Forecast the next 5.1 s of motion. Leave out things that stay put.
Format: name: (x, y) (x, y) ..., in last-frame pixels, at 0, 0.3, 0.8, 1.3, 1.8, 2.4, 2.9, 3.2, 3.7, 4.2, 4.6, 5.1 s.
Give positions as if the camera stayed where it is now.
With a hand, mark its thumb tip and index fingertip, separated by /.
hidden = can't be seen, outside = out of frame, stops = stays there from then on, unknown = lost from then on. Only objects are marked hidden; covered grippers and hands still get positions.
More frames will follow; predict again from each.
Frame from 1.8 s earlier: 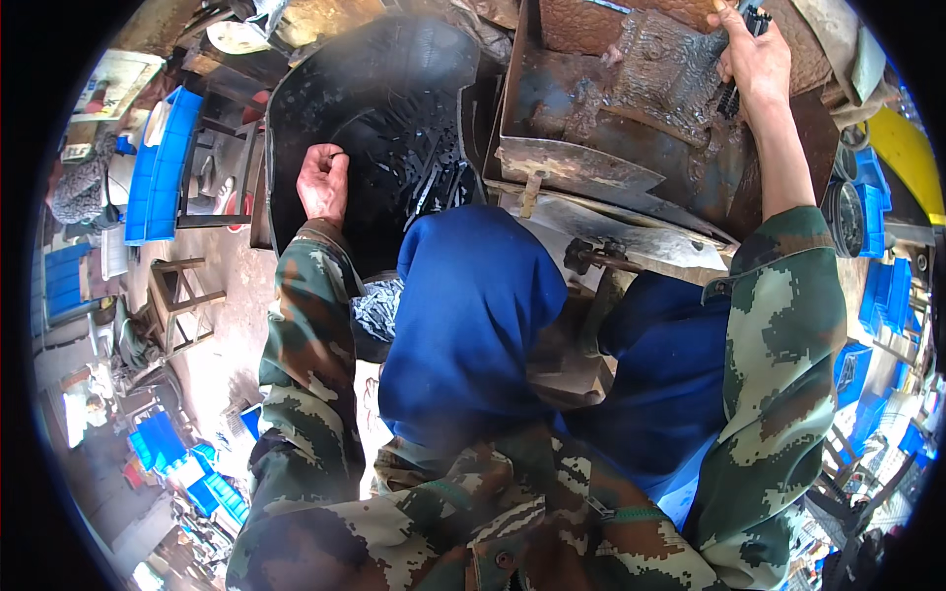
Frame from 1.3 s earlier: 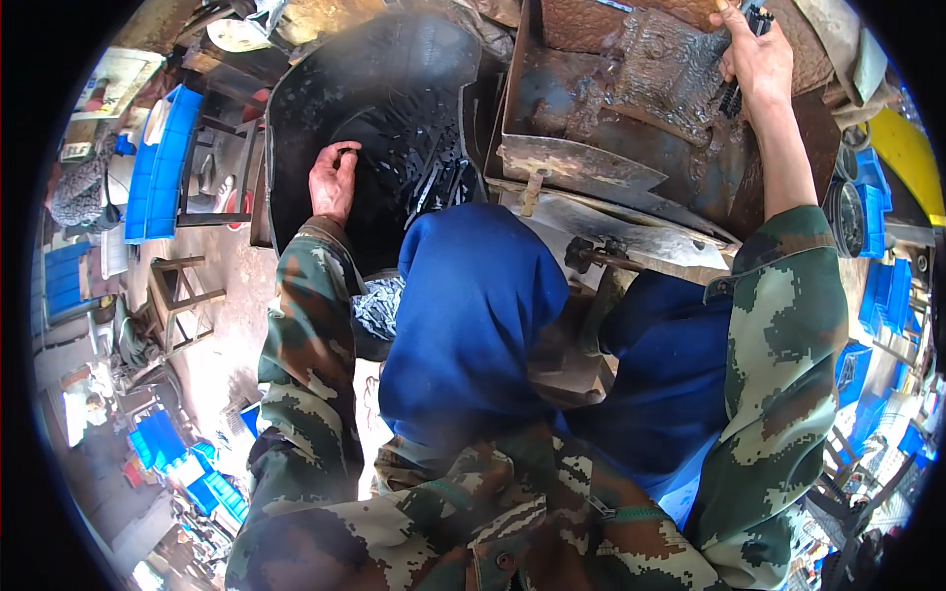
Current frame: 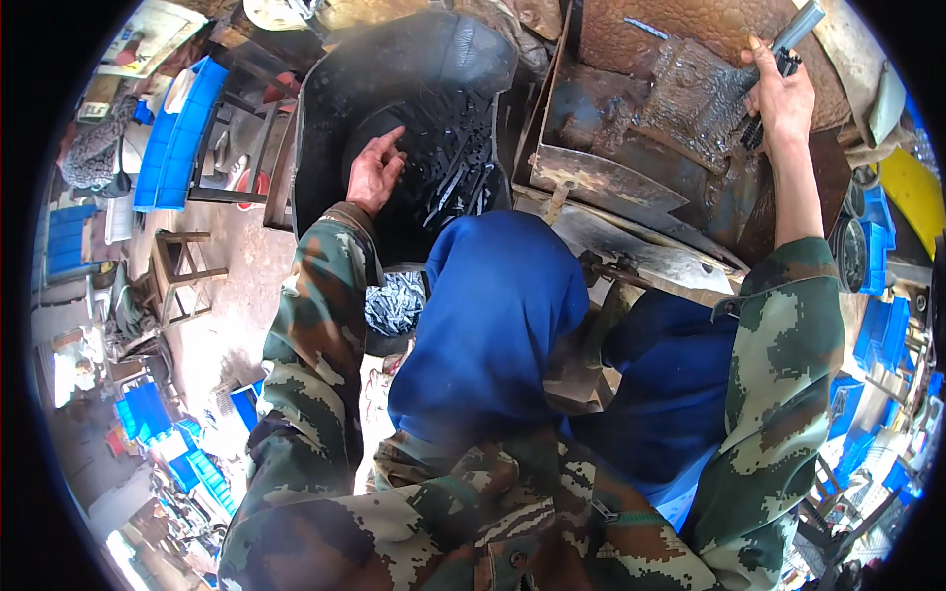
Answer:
metal grinding jig with rod handle: (695, 100) (693, 104) (684, 123) (706, 169) (697, 172) stops
bunch of dark metal plier halves: (770, 98) (770, 105) (785, 211) (719, 276) (805, 222) (791, 216) (795, 214) (784, 202) (773, 215) (773, 208) (779, 217) (797, 244)
steel plier half: (647, 30) (651, 35) (667, 56) hidden hidden (679, 131) (741, 96) (770, 127) (770, 149) (787, 150) hidden hidden
steel plier half: hidden hidden hidden hidden (397, 75) (654, 97) (696, 71) (735, 98) (669, 83) (675, 115) (670, 110) (676, 122)
steel plier half: hidden hidden hidden hidden (404, 68) (660, 97) (708, 72) (753, 105) (667, 74) (677, 108) (661, 98) (665, 109)
left hand: (402, 158)/(407, 135) (391, 163)/(393, 153) (402, 202)/(401, 190) (427, 193)/(432, 167) (393, 88)/(406, 83) (654, 108)/(650, 101) (712, 88)/(707, 94) (757, 128)/(746, 139) (665, 90)/(663, 100) (664, 121)/(668, 124) (650, 110)/(655, 113) (649, 120)/(660, 120)
right hand: (752, 39)/(753, 51) (751, 49)/(753, 61) (750, 161)/(747, 143) (720, 268)/(703, 234) (763, 203)/(767, 190) (801, 157)/(796, 157) (802, 153)/(797, 154) (790, 141)/(782, 134) (798, 157)/(787, 150) (813, 167)/(798, 162) (821, 177)/(813, 174) (790, 190)/(783, 189)

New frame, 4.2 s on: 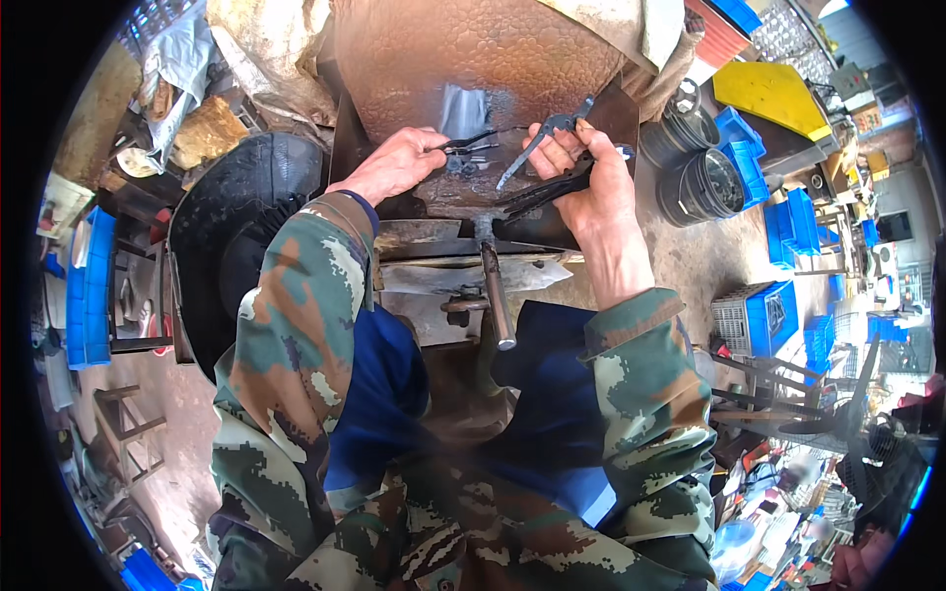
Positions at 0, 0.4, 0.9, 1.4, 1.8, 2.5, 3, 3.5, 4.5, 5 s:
metal grinding jig with rod handle: (476, 189) (476, 189) (476, 189) (488, 193) (490, 165) (450, 95) (492, 116) (445, 100) stops
bunch of dark metal plier halves: (562, 183) (569, 189) (580, 204) (511, 302) (524, 217) (480, 17) (532, 34) (665, 128) (737, 475) (644, 518)
steel plier half: (451, 149) (449, 146) (457, 154) hidden hidden hidden hidden (539, 70) hidden hidden
steel plier half: (452, 142) (439, 139) (445, 147) (446, 133) (414, 120) (360, 101) (433, 90) (539, 138) (780, 410) (726, 376)
left hand: (443, 159)/(451, 159) (432, 155)/(440, 154) (432, 164)/(445, 158) (433, 142)/(430, 139) (399, 100)/(409, 103) (374, 72)/(390, 67) (443, 71)/(459, 62) (543, 95)/(565, 96) (764, 436)/(777, 420) (719, 393)/(713, 385)
right hand: (587, 126)/(571, 130) (597, 129)/(588, 131) (546, 162)/(541, 165) (530, 315)/(490, 281) (491, 229)/(497, 196) (461, 31)/(481, 25) (499, 27)/(524, 26) (645, 97)/(661, 102) (705, 499)/(708, 474) (641, 527)/(643, 532)

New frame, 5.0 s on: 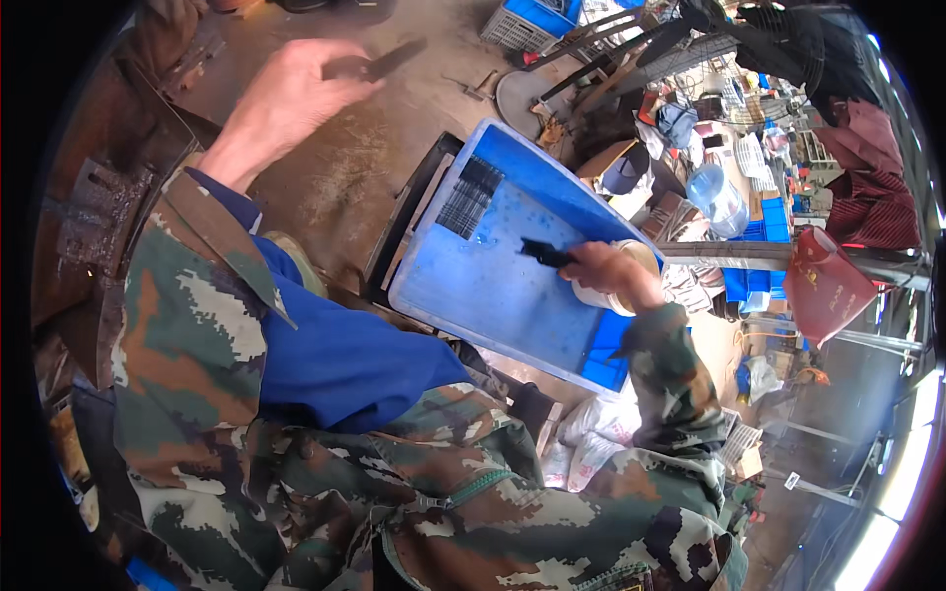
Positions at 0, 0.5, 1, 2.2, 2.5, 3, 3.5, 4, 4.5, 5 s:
bunch of dark metal plier halves: (553, 256) (549, 275) (645, 287) (626, 277) (638, 296) (636, 276) (505, 221) (492, 225) (488, 226) (481, 217)
steel plier half: (362, 68) (370, 99) (347, 116) (348, 129) (374, 132) (359, 122) (336, 121) (338, 123) (326, 123) (317, 123)
left hand: (377, 87)/(367, 89) (368, 112)/(367, 94) (337, 125)/(339, 112) (333, 136)/(338, 125) (357, 132)/(363, 120) (347, 126)/(351, 119) (319, 130)/(331, 115) (321, 127)/(334, 114) (310, 129)/(322, 116) (301, 133)/(312, 117)
right hand: (558, 267)/(569, 268) (562, 284)/(567, 288) (652, 295)/(655, 310) (633, 289)/(637, 295) (638, 304)/(634, 317) (637, 290)/(623, 299) (509, 224)/(497, 232) (493, 219)/(481, 233) (485, 222)/(478, 231) (476, 214)/(484, 240)

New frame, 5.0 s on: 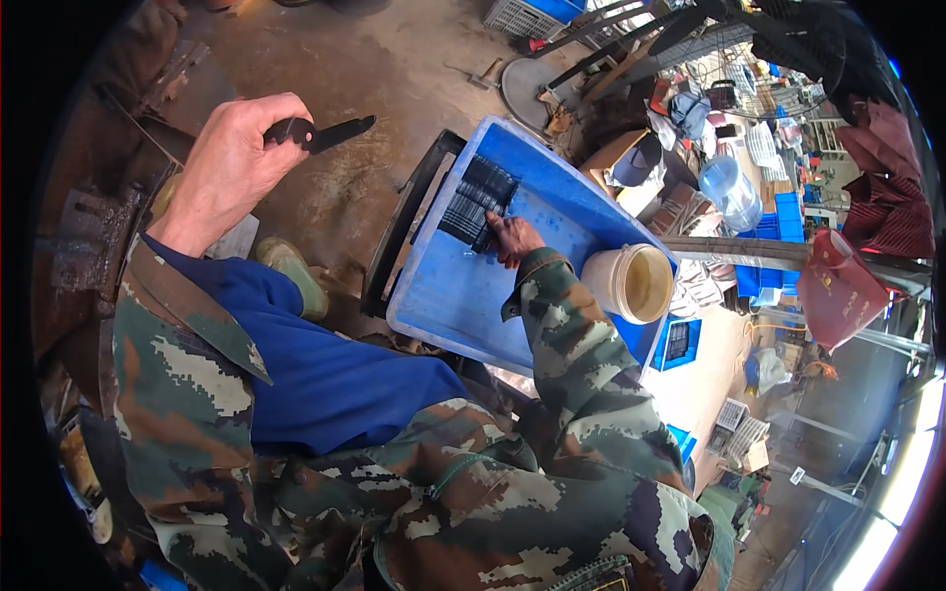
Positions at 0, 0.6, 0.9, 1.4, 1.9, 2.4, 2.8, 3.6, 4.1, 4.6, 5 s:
metal grinding jig with rod handle: (92, 241) (92, 241) (92, 241) (92, 241) (92, 241) (91, 253) (78, 277) (79, 275) (73, 285) (99, 271) (103, 281)
bunch of dark metal plier halves: (492, 219) (508, 222) (508, 217) (530, 210) hidden hidden hidden hidden hidden hidden hidden
steel plier half: (303, 136) (212, 94) (114, 160) hidden hidden hidden hidden hidden hidden hidden (97, 265)
left hand: (286, 148)/(298, 130) (232, 100)/(228, 89) (67, 237)/(68, 219) unknown
right hand: (488, 215)/(495, 242) (515, 215)/(520, 208) (515, 209)/(523, 202) (540, 203)/(554, 191) unknown

